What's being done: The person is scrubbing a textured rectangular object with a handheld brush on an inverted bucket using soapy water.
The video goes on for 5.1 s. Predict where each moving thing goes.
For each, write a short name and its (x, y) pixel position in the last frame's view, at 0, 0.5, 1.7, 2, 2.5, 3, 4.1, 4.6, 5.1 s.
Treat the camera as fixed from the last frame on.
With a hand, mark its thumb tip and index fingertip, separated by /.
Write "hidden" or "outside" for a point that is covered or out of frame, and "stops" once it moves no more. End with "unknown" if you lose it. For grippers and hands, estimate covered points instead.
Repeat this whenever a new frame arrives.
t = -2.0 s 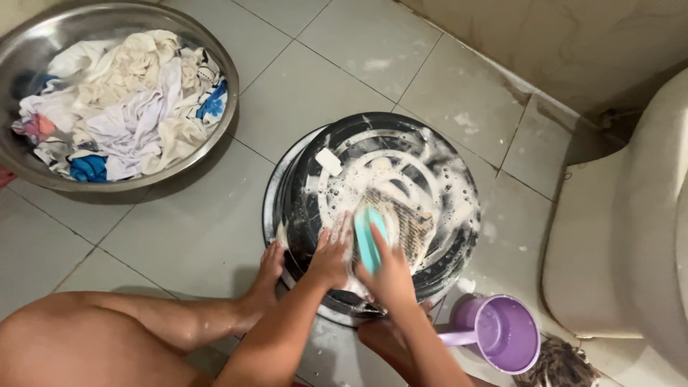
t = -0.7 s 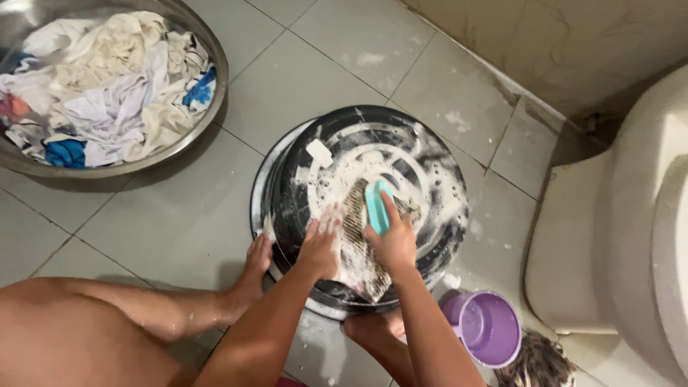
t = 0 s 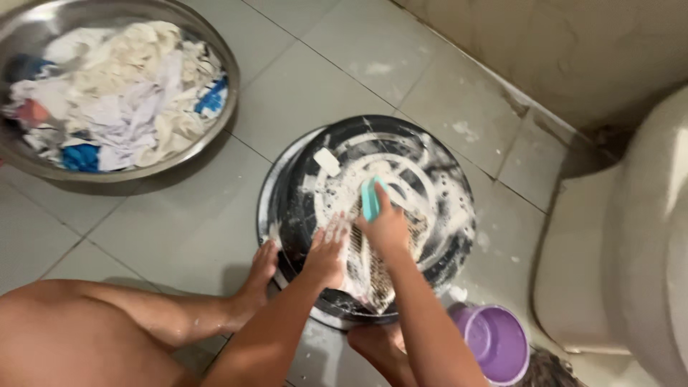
turquoise scrub brush: (372, 200) (404, 307) (424, 215) (387, 297) (394, 204) (372, 235) (381, 207) (371, 218) (387, 304)
brown patterned woven mat: (378, 245) (384, 242) (382, 244) (384, 234) (377, 245) (389, 232) (379, 244) (385, 239) (387, 237)
right hand: (360, 220)/(379, 182) (394, 326)/(416, 285) (407, 231)/(434, 204) (373, 319)/(400, 277) (380, 226)/(401, 192) (361, 264)/(378, 222) (367, 233)/(389, 194) (359, 244)/(378, 201) (378, 335)/(399, 284)

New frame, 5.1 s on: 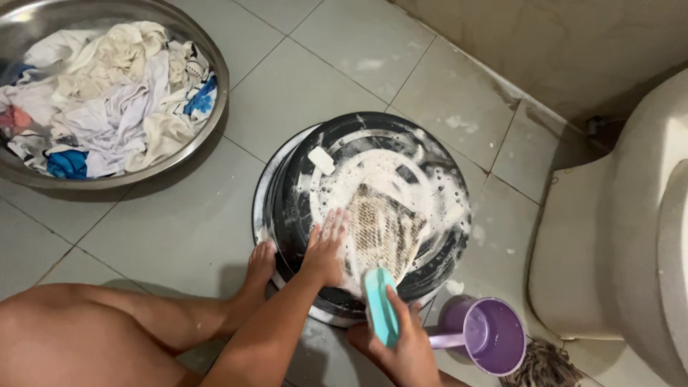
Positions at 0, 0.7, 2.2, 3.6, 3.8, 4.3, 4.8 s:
turquoise scrub brush: (381, 304) (390, 302) (432, 265) (393, 251) (367, 262) (448, 272) (408, 265)
brown patterned woven mat: (381, 236) (379, 237) (383, 244) (356, 240) (353, 239) (360, 241) (356, 215)
left hand: (339, 266)/(344, 213) (333, 266)/(341, 217) (359, 299)/(376, 242) (349, 277)/(336, 231) (346, 278)/(340, 227) (355, 251)/(345, 228) (331, 222)/(302, 196)
right hand: (372, 335)/(392, 284) (377, 327)/(399, 282) (412, 277)/(452, 264) (385, 277)/(400, 239) (359, 287)/(372, 248) (429, 289)/(461, 258) (402, 280)/(422, 258)

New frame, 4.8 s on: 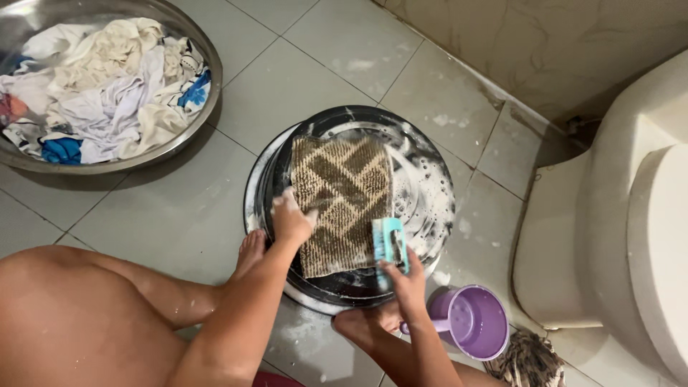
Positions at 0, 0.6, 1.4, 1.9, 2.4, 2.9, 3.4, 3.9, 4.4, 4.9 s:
turquoise scrub brush: (390, 249) (393, 280) (362, 202) (350, 187) (362, 254) (356, 183) (380, 194) (360, 254) (358, 179) (354, 201)
brown patterned woven mat: (341, 204) (340, 245) (342, 241) (344, 241) (345, 238) stops
left hand: (317, 211)/(289, 187) (321, 242)/(289, 219) (339, 262)/(333, 210) (344, 263)/(334, 215) (343, 258)/(334, 213) (351, 257)/(334, 213) (351, 257)/(333, 203) (347, 255)/(333, 206) stops
right hand: (384, 263)/(404, 242) (401, 297)/(403, 279) (350, 227)/(356, 203) (338, 210)/(342, 189) (353, 274)/(353, 246) (342, 205)/(351, 182) (366, 211)/(375, 192) (350, 278)/(353, 247) (345, 197)/(354, 176) (340, 222)/(349, 198)

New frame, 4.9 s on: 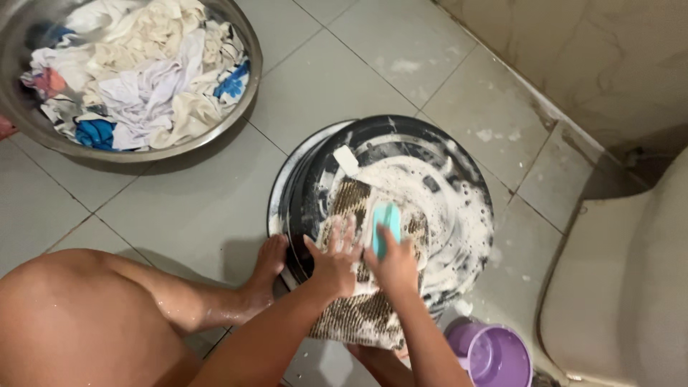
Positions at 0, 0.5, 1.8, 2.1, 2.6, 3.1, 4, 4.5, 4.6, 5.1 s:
turquoise scrub brush: (386, 229) (381, 282) (409, 320) (373, 315) (411, 293) (434, 306) (430, 264) (358, 243) (381, 237) (373, 225)
brown patterned woven mat: (365, 264) (368, 262) (372, 256) (374, 258) (368, 253) (371, 275) stops
left hand: (371, 290)/(361, 236) (351, 289)/(361, 238) (340, 279)/(323, 273) (336, 279)/(327, 268) (331, 273)/(322, 265) (357, 320)/(356, 269) (345, 301)/(355, 243) (331, 295)/(360, 254) (340, 307)/(358, 252) (340, 302)/(355, 255)
right hand: (367, 250)/(380, 225) (362, 307)/(376, 276) (382, 334)/(413, 309) (360, 344)/(368, 311) (394, 320)/(413, 295) (407, 321)/(429, 293) (409, 279)/(429, 252) (356, 267)/(355, 232) (371, 267)/(381, 234) (352, 250)/(367, 215)

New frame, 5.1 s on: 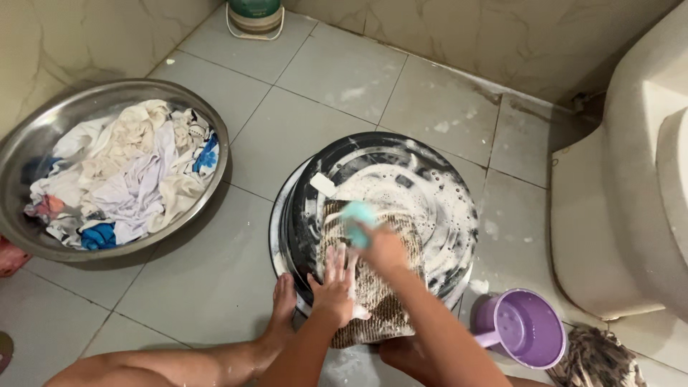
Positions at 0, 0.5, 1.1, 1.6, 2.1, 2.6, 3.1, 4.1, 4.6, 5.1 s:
turquoise scrub brush: (358, 224) (403, 215) (430, 241) (405, 295) (403, 229) (404, 279) (390, 222) (443, 283) (397, 281) (401, 204)
brown patterned woven mat: (372, 271) (372, 270) (372, 267) (368, 258) (368, 264) (364, 256) (363, 265) (360, 178) (372, 223) (365, 222)
left hand: (355, 302)/(353, 256) (355, 307)/(349, 254) (359, 307)/(350, 250) (375, 308)/(338, 251) (378, 314)/(386, 267) (368, 296)/(382, 255) (381, 312)/(381, 263) (405, 218)/(397, 179) (382, 288)/(371, 254) (378, 282)/(369, 252)
right hand: (347, 251)/(350, 217) (389, 236)/(396, 207) (416, 258)/(428, 228) (390, 325)/(394, 289) (388, 252)/(397, 220) (400, 313)/(407, 268) (377, 245)/(396, 203) (439, 289)/(437, 277) (388, 308)/(397, 273) (394, 228)/(393, 208)

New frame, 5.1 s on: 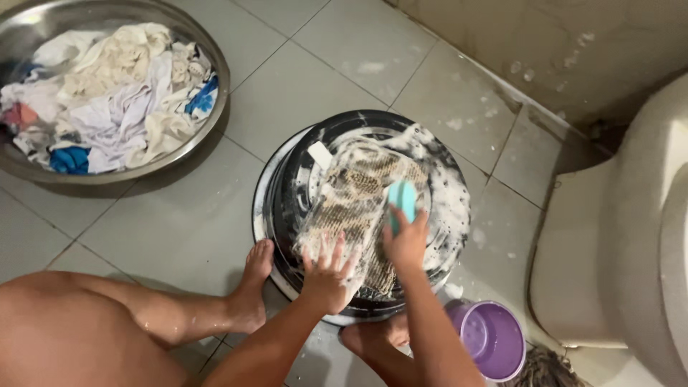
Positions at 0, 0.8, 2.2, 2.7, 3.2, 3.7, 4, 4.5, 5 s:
turquoise scrub brush: (401, 205) (405, 202) (397, 304) (383, 270) (404, 277) (432, 268) (466, 271) (438, 239) (451, 235)
brown patterned woven mat: (360, 215) (361, 219) (360, 297) (357, 294) (349, 282) (348, 270) (394, 249) (381, 256) (387, 256)
left hand: (360, 279)/(356, 246) (355, 286)/(354, 260) (334, 317)/(333, 286) (345, 290)/(336, 254) (359, 226)/(339, 210) (345, 201)/(348, 199) (397, 202)/(390, 187) (363, 262)/(346, 230) (361, 255)/(351, 233)
right hand: (387, 228)/(392, 207) (395, 227)/(396, 206) (375, 325)/(388, 293) (376, 297)/(375, 272) (390, 295)/(423, 272) (443, 285)/(444, 264) (459, 272)/(484, 268) (420, 259)/(426, 236) (434, 255)/(438, 233)

